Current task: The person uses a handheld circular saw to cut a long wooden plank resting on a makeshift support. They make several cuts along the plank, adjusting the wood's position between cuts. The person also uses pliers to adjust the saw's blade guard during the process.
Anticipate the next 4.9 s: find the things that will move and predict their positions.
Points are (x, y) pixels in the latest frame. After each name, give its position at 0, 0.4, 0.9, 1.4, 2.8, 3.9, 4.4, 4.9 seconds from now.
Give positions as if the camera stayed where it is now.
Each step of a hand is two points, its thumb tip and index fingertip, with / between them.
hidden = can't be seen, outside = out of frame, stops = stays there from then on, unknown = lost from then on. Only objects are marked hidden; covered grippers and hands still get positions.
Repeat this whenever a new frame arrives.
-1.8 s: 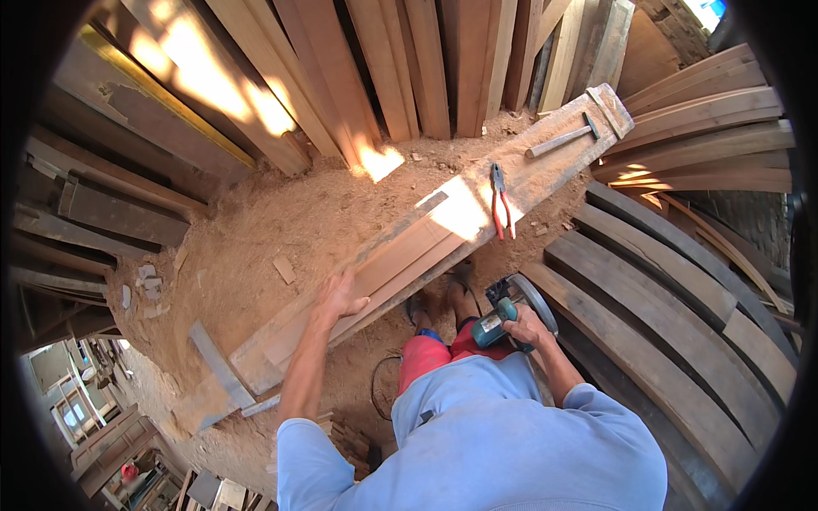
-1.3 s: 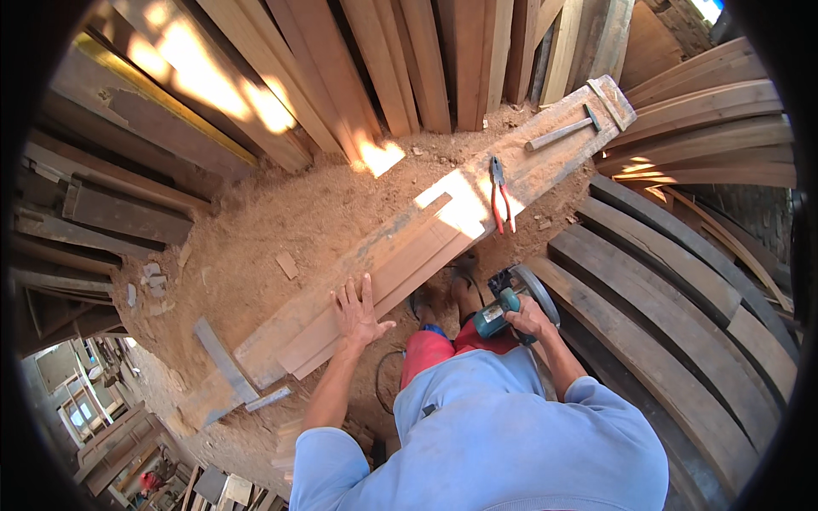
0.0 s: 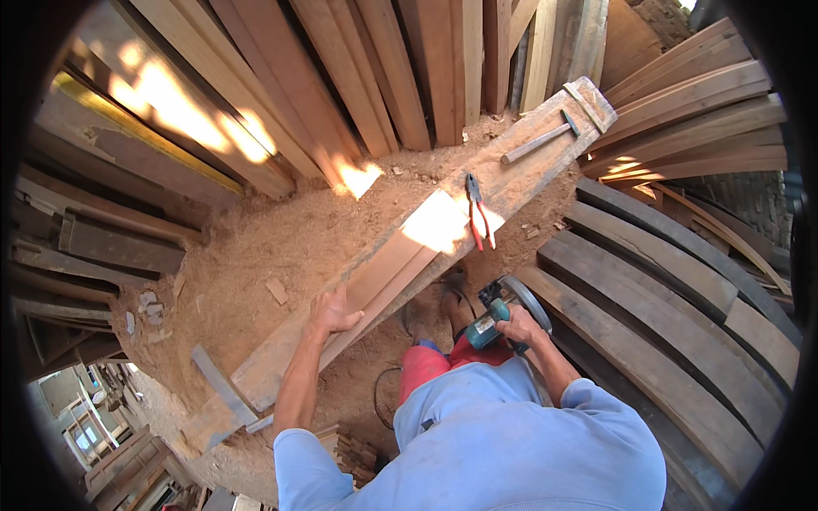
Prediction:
reddish grooved wooden plank: (368, 286) (370, 280) (377, 292) (383, 310) (370, 284) (362, 284) (377, 298) (402, 317)
left hand: (359, 316)/(343, 286) (361, 307)/(337, 272) (379, 324)/(351, 283) (396, 335)/(371, 291) (365, 305)/(343, 261) (353, 306)/(344, 263) (371, 333)/(352, 284) (388, 358)/(375, 304)

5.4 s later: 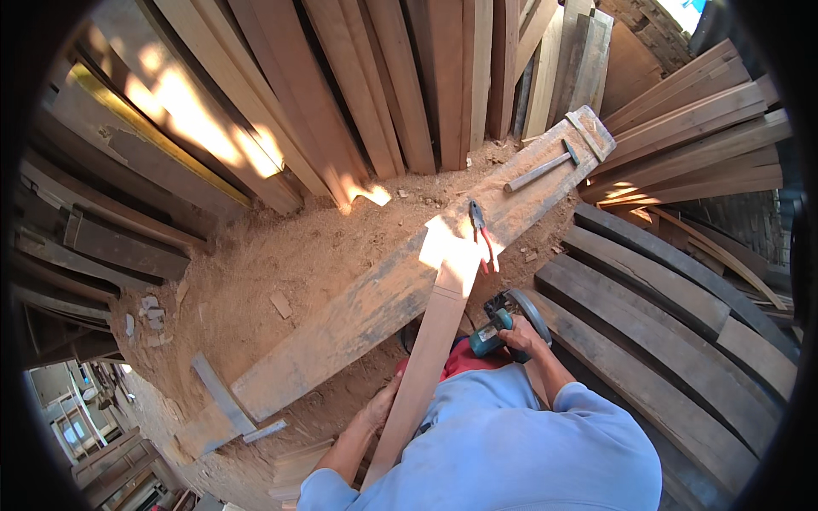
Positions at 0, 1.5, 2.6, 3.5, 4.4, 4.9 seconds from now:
teal circular saw: (509, 323) (501, 324) (500, 335) (499, 337) (475, 356) (458, 349)
reddish grooved wooden plank: (427, 360) (368, 324) (372, 300) (372, 309) (361, 300) (361, 300)
left hand: (399, 373)/(427, 381) (354, 362)/(344, 334) (356, 342)/(341, 304) (365, 351)/(348, 306) (442, 352)/(458, 353) (427, 362)/(440, 362)
right hand: (501, 334)/(504, 330) (492, 335)/(495, 330) (487, 344)/(490, 338) (488, 346)/(490, 339) (442, 375)/(454, 357) (437, 391)/(435, 372)

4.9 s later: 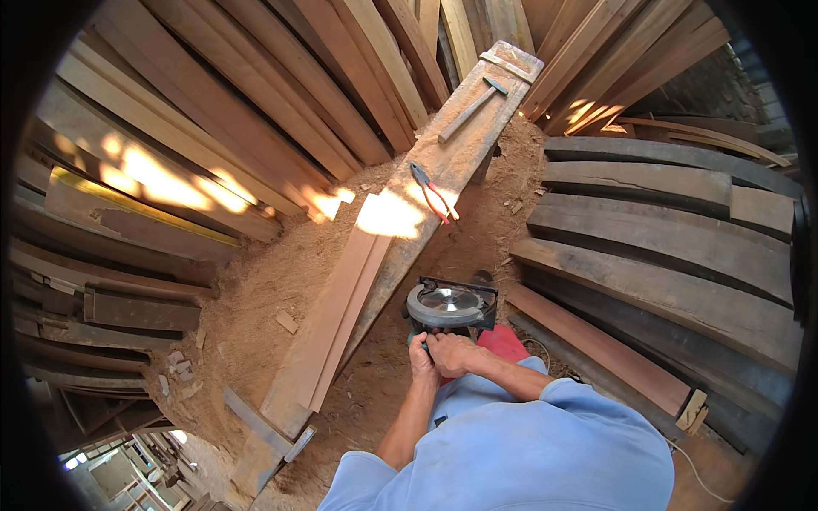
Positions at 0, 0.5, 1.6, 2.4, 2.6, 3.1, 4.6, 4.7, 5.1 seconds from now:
teal circular saw: (450, 310) (465, 295) (441, 306) (443, 306) (446, 308) (453, 310) (445, 306) stops
red-handled pliers: (429, 192) (429, 192) (501, 341) (490, 351) (494, 352) (504, 359) (549, 327) (548, 328) (549, 320)
left hand: (423, 331)/(437, 329) (443, 314)/(448, 317) (415, 337)/(419, 335) (416, 337)/(421, 334) (418, 338)/(421, 335) (427, 340)/(430, 338) (409, 338)/(423, 321) stops
right hand: (440, 358)/(435, 340) (450, 242)/(454, 240) (526, 371)/(499, 353) (512, 372)/(494, 360) (509, 372)/(501, 366) (516, 383)/(506, 379) (566, 366)/(548, 347) (566, 365)/(547, 347) (566, 359)/(549, 342)

